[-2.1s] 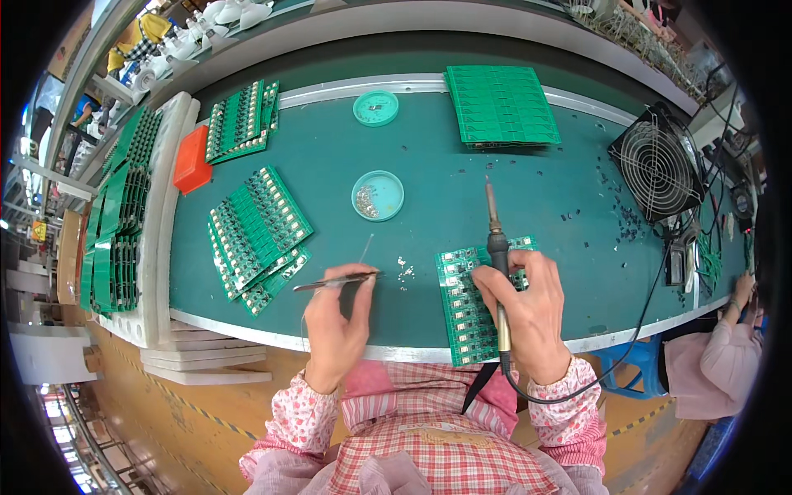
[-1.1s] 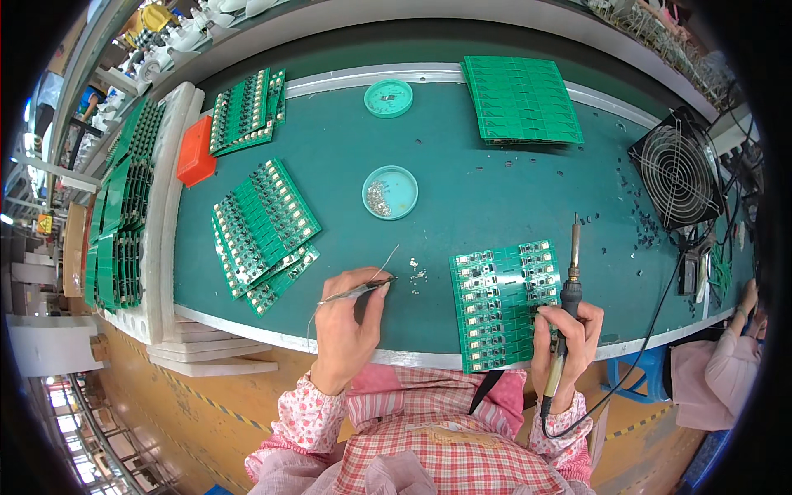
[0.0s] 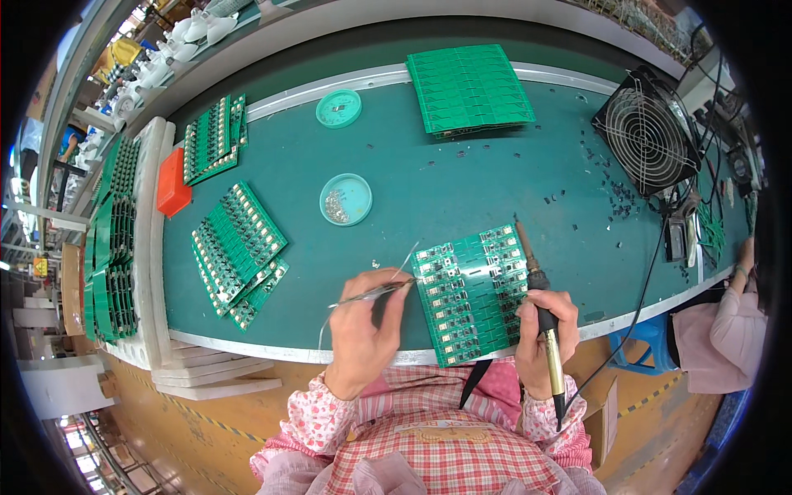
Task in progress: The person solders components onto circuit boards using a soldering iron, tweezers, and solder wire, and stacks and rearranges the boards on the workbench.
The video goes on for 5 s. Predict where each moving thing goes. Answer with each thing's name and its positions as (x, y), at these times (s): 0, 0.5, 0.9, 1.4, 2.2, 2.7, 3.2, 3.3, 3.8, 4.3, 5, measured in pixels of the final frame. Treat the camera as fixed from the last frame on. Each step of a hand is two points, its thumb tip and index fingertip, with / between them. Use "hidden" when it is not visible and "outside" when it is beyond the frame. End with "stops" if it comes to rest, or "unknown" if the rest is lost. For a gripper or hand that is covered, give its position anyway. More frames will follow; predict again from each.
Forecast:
soldering iron: (540, 287) (535, 290) (526, 296) (503, 296) (486, 307) (484, 318) (503, 286) (505, 279) (517, 263) stops
metal tweezers: (372, 293) (386, 289) (389, 288) (393, 288) (395, 287) (397, 286) (385, 284) (361, 285) (349, 296) (351, 298) (370, 285)
solder wire: (374, 288) (383, 287) (384, 285) (386, 285) (380, 287) (376, 288) (368, 285) (354, 285) (344, 295) (346, 297) (360, 287)
green circuit board panel: (474, 296) (476, 294) (476, 294) (476, 294) (476, 294) (476, 294) (474, 296) (474, 293) (467, 274) stops
left hand: (392, 288)/(396, 280) (408, 284)/(412, 273) stops
right hand: (519, 304)/(532, 295) (514, 309)/(530, 297) (510, 318)/(527, 307) (493, 319)/(505, 303) (474, 321)/(482, 314) (476, 329)/(478, 322) (468, 338)/(485, 291) (468, 334)/(488, 284) (476, 311)/(504, 267) stops

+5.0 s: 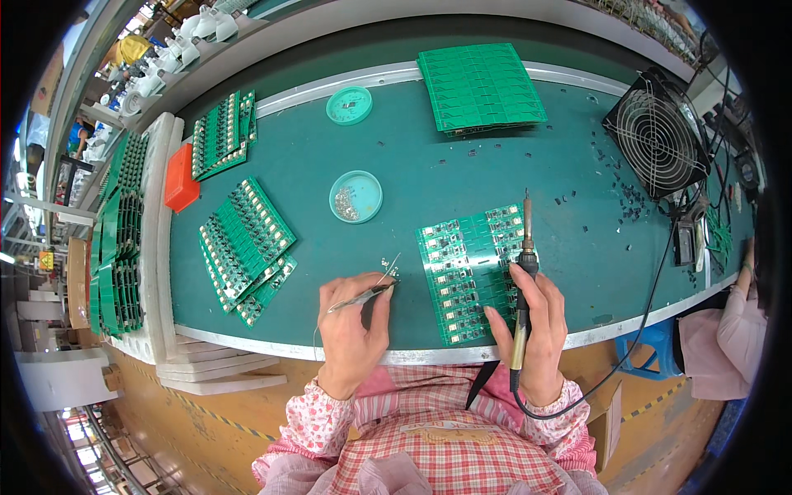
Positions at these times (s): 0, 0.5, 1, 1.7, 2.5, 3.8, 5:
soldering iron: (527, 265) (535, 279) (528, 284) (519, 292) (521, 291) (509, 295) (481, 307)
metal tweezers: (378, 284) (393, 275) (397, 275) (403, 276) (411, 271) hidden (412, 272)
solder wire: (368, 285) (379, 278) (381, 277) (380, 279) (380, 274) hidden (379, 276)
right hand: (488, 312)/(515, 270) (504, 310)/(525, 284) (505, 315)/(521, 291) (510, 317)/(524, 297) (513, 314)/(525, 297) (509, 308)/(518, 296) (473, 323)/(476, 308)

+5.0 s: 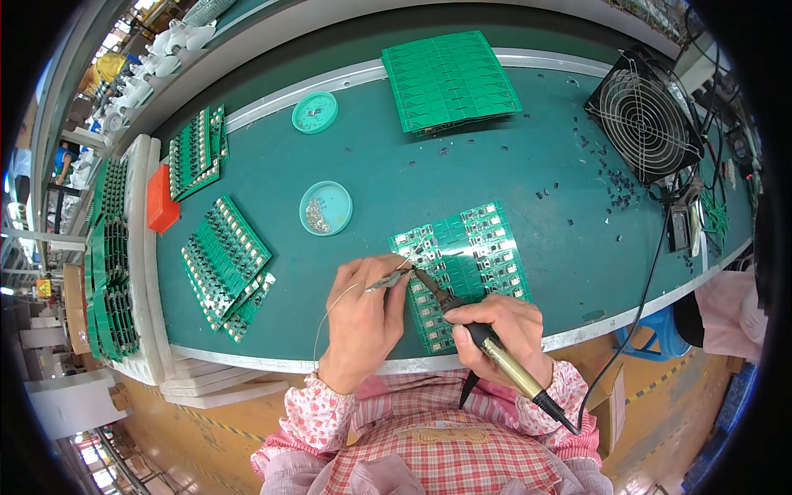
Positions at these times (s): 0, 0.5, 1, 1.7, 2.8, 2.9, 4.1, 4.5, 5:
soldering iron: (460, 313) (515, 294) (489, 246) (498, 249) (504, 259) (504, 259) (510, 265) (507, 265) (504, 273)
metal tweezers: (389, 280) (410, 285) (433, 290) (317, 286) (324, 290) (323, 291) (368, 289) (373, 286) (379, 287)
solder wire: (355, 286) (363, 301) (370, 314) (305, 292) (313, 296) (312, 296) (347, 295) stops
left hand: (398, 280)/(402, 270) (417, 280)/(420, 264) (421, 309)/(424, 289) (337, 287)/(336, 276) (344, 286)/(346, 278) (344, 286)/(345, 278) (387, 287)/(391, 278) (394, 284)/(396, 276) (399, 285)/(399, 277)
right hand: (453, 329)/(455, 316) (500, 313)/(497, 301) (480, 280)/(477, 273) (464, 309)/(480, 263) (467, 312)/(483, 269) (467, 313)/(483, 269) (474, 311)/(490, 277) (471, 312)/(487, 278) (473, 318)/(489, 287)

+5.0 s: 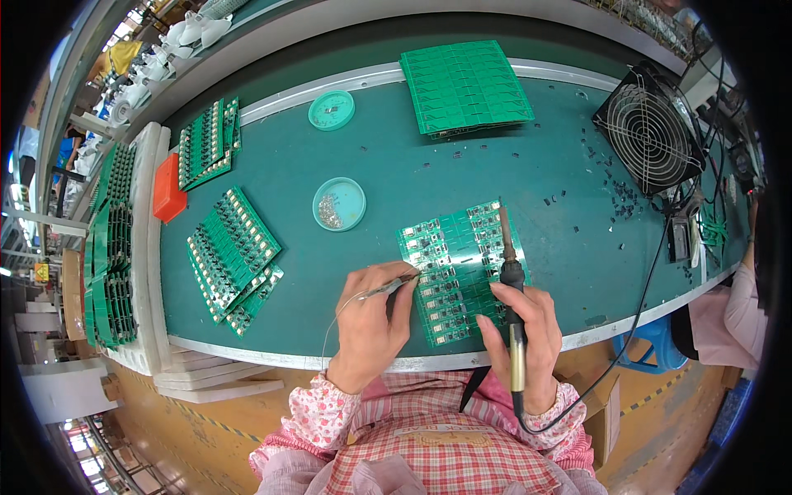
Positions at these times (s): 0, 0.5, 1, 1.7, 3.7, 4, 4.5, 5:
soldering iron: (512, 276) (502, 310) (498, 312) (478, 310) (528, 272) stops
metal tweezers: (389, 286) (391, 286) (393, 285) (394, 286) (335, 297) (335, 300) (340, 300) (378, 285)
solder wire: (363, 291) (362, 291) (362, 292) (362, 292) (322, 301) (322, 304) (329, 304) (361, 288)
right hand: (480, 319)/(498, 289) (500, 335)/(507, 319) (497, 335)/(501, 321) (474, 319)/(479, 310) (493, 310)/(513, 278) stops

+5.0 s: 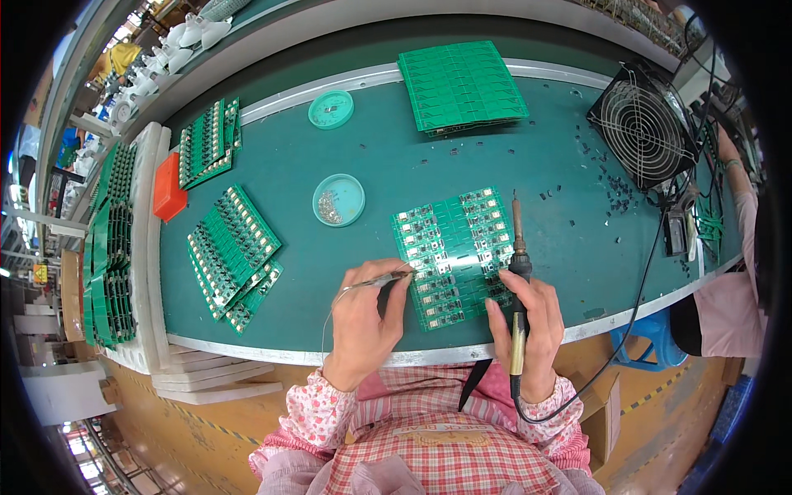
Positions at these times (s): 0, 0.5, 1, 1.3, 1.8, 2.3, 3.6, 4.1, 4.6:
soldering iron: (521, 269) (518, 272) (496, 309) (493, 311) (482, 306) (472, 304) (499, 301) (502, 304) hidden
metal tweezers: (376, 280) (381, 283) (384, 283) (384, 283) (385, 284) (387, 284) (380, 287) (335, 291) (345, 291)
solder wire: (359, 283) (360, 287) (362, 286) (361, 287) (359, 288) (358, 289) (352, 291) (329, 292) (333, 295)
left hand: (399, 282)/(403, 274) (402, 281)/(405, 271) (402, 281)/(405, 269) (401, 282)/(404, 268) (401, 283)/(403, 269) (402, 283)/(405, 271) (397, 282)/(400, 270) (363, 291)/(363, 278) (364, 289)/(368, 281)
right hand: (490, 302)/(506, 274) (488, 309)/(504, 279) (498, 333)/(499, 316) (490, 336)/(492, 318) (481, 321)/(484, 311) (469, 317)/(472, 308) (490, 323)/(494, 310) (494, 322)/(497, 309) unknown

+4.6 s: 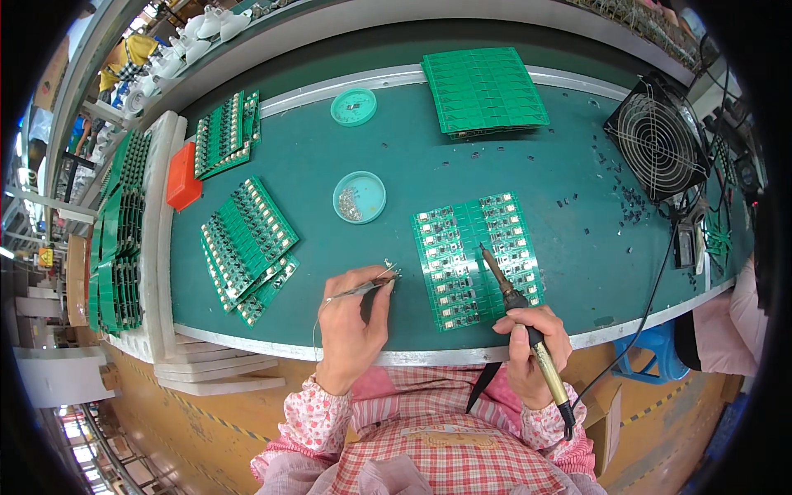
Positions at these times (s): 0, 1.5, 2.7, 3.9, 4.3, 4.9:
soldering iron: hidden (511, 323) (499, 328) (473, 331) (505, 325) (508, 325)
metal tweezers: (361, 288) (401, 293) (407, 292) stops
solder wire: (349, 292) (378, 296) stops
left hand: (381, 287)/(385, 279) (421, 293)/(425, 281) stops

